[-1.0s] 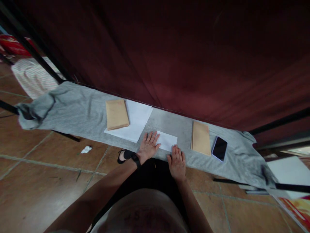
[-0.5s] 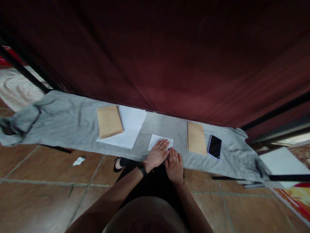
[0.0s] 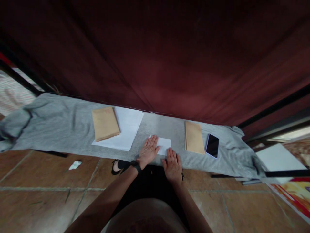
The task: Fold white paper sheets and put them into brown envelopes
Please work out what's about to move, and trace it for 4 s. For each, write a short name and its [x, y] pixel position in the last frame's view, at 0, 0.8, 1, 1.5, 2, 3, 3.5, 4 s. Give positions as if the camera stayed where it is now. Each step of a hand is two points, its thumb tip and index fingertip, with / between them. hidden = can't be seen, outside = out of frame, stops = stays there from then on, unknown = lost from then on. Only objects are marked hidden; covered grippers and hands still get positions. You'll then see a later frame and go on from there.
folded white paper: [159, 145] [160, 145] [161, 146] [161, 146] [160, 146] [159, 145] [166, 139] [159, 144]
left hand: [159, 147]/[158, 139] [156, 149]/[155, 139] [157, 149]/[155, 139] [160, 152]/[157, 141] [156, 151]/[153, 141] [152, 144]/[153, 143] [157, 143]/[152, 138] [149, 144]/[148, 132]
right hand: [164, 161]/[168, 151] [164, 150]/[166, 141] [166, 150]/[169, 142] [169, 152]/[171, 143] [170, 152]/[171, 144] [165, 155]/[168, 144] [171, 144]/[166, 142] [169, 149]/[170, 148]

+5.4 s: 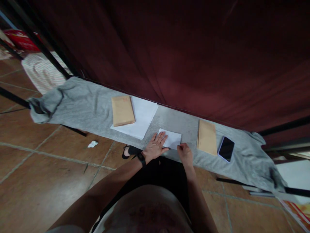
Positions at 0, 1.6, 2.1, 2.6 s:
folded white paper: [169, 139] [171, 138] [176, 138] [170, 140]
left hand: [168, 149]/[168, 137] [167, 134]/[163, 126] [168, 140]/[161, 130] [159, 138]/[161, 128]
right hand: [178, 146]/[179, 146] [172, 146]/[175, 138] [178, 140]/[173, 140] [181, 145]/[181, 144]

